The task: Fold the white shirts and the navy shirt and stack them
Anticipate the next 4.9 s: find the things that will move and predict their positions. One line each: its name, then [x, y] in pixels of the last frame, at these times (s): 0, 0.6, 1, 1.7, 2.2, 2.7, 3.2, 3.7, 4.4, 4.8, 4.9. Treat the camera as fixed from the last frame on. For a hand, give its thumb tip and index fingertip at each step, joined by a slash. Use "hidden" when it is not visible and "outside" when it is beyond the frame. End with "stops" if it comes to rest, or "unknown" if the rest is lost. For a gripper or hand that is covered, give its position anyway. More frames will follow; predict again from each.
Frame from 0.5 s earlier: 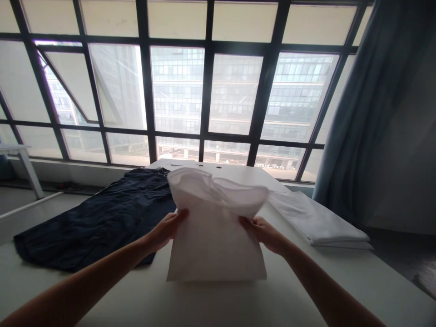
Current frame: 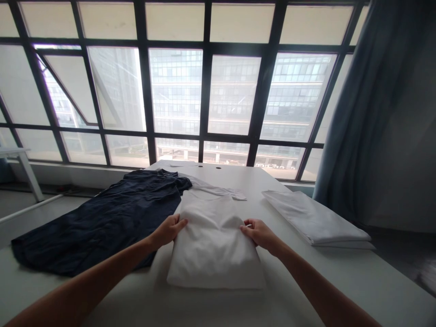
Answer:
white button-up shirt: [215, 241] [213, 242] [213, 231] [214, 226] [215, 228] [216, 228] [211, 252] [213, 255] [238, 271] stops
left hand: [192, 221]/[188, 227] [184, 258]/[179, 230] [186, 254]/[189, 234] [200, 288]/[213, 253] [193, 262]/[192, 265] [187, 257]/[188, 266] [204, 275]/[213, 254] [187, 235]/[186, 220] [205, 264]/[203, 235] [201, 255]/[206, 236] [207, 273]/[216, 247]
right hand: [237, 226]/[239, 229] [241, 253]/[255, 260] [246, 247]/[253, 251] [239, 229]/[236, 219] [246, 228]/[246, 220] [245, 228]/[246, 222] [215, 251]/[208, 232] [226, 238]/[224, 229] [238, 225]/[239, 217] [225, 239]/[225, 225] [227, 236]/[228, 224]

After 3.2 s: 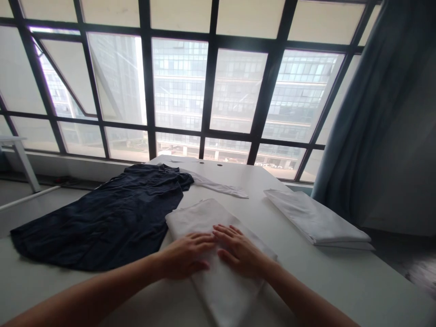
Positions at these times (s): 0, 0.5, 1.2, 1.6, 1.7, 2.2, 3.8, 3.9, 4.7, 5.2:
white button-up shirt: [219, 250] [219, 252] [245, 269] [249, 272] [249, 269] [241, 263] hidden [313, 208] [318, 214] [318, 214]
left hand: [211, 272]/[218, 251] [190, 232]/[189, 216] [210, 261]/[206, 232] [206, 252]/[210, 233] [213, 270]/[221, 245] [199, 244]/[201, 225] [198, 242]/[198, 227] [198, 242]/[198, 227] [165, 221]/[164, 222] [172, 202]/[171, 206]
right hand: [220, 249]/[213, 229] [230, 236]/[228, 227] [241, 223]/[242, 215] [229, 237]/[228, 223] [231, 234]/[231, 221] [251, 224]/[259, 239] unknown

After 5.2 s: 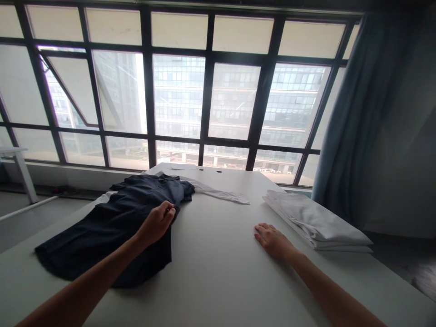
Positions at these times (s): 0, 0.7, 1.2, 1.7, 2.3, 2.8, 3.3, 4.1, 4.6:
navy short-sleeved shirt: [126, 227] [164, 259] [162, 258] [172, 257] [229, 240] [213, 242] [217, 254] [220, 259] [218, 260]
left hand: [176, 207]/[174, 212] [159, 224]/[160, 219] [153, 231]/[160, 216] [155, 232]/[162, 217] [190, 257]/[198, 243] [166, 228]/[171, 230] [137, 243]/[147, 245] [172, 249]/[178, 233] [161, 216]/[161, 213]
right hand: [256, 233]/[254, 227] [235, 225]/[237, 225] [179, 217]/[181, 214] [262, 199]/[262, 201] [238, 232]/[235, 223] [245, 238]/[240, 233] [285, 234]/[272, 232] [266, 242]/[264, 237] [281, 229]/[282, 226]

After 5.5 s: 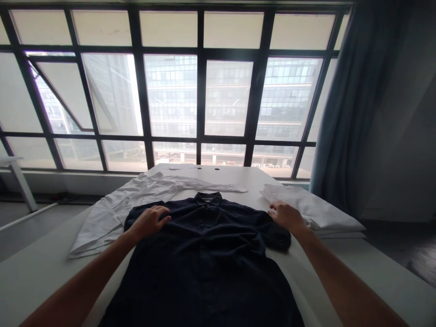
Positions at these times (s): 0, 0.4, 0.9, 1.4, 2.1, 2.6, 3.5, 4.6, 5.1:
left hand: [169, 217]/[170, 212] [185, 256]/[190, 228] [204, 236]/[203, 233] [213, 227]/[207, 230] [214, 221]/[212, 226] [213, 229]/[213, 231] unknown
right hand: [269, 213]/[269, 211] [253, 238]/[249, 219] [213, 230]/[219, 229] [212, 233]/[216, 233] [216, 224]/[216, 225] [219, 226]/[218, 226] [217, 223]/[218, 224] stops

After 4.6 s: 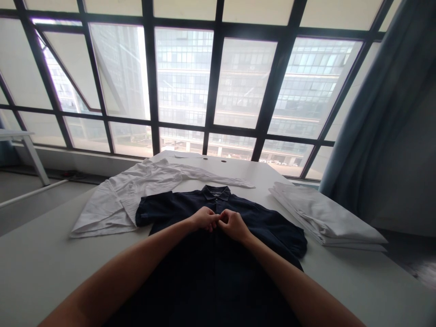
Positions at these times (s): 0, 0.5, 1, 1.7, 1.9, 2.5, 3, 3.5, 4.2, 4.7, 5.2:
left hand: [227, 216]/[217, 224] [225, 216]/[216, 222] [222, 216]/[216, 222] [217, 218]/[218, 220] [218, 220]/[217, 221] [215, 211]/[216, 210] [222, 208]/[218, 208] stops
right hand: [218, 220]/[220, 221] [220, 219]/[220, 221] [219, 218]/[221, 222] [220, 218]/[222, 224] [222, 219]/[223, 225] [221, 219]/[219, 216] [222, 219]/[221, 215] [218, 211]/[222, 211] [224, 206]/[224, 211] [222, 209]/[221, 209] [222, 209]/[220, 209]

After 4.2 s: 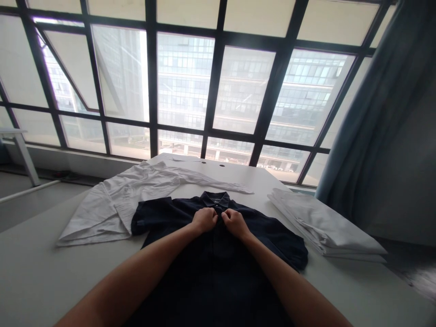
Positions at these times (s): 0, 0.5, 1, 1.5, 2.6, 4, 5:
navy short-sleeved shirt: [215, 258] [215, 257] [215, 258] [214, 257] [215, 257] [213, 256] [214, 237]
left hand: [217, 216]/[216, 218] [217, 212]/[216, 215] [218, 213]/[217, 216] [219, 212]/[218, 218] [220, 213]/[220, 216] [212, 214]/[206, 207] [211, 196]/[205, 189]
right hand: [223, 213]/[222, 218] [221, 215]/[219, 216] [221, 216]/[219, 216] [221, 215]/[219, 215] [221, 215]/[222, 218] [230, 216]/[232, 211] [231, 201]/[236, 195]

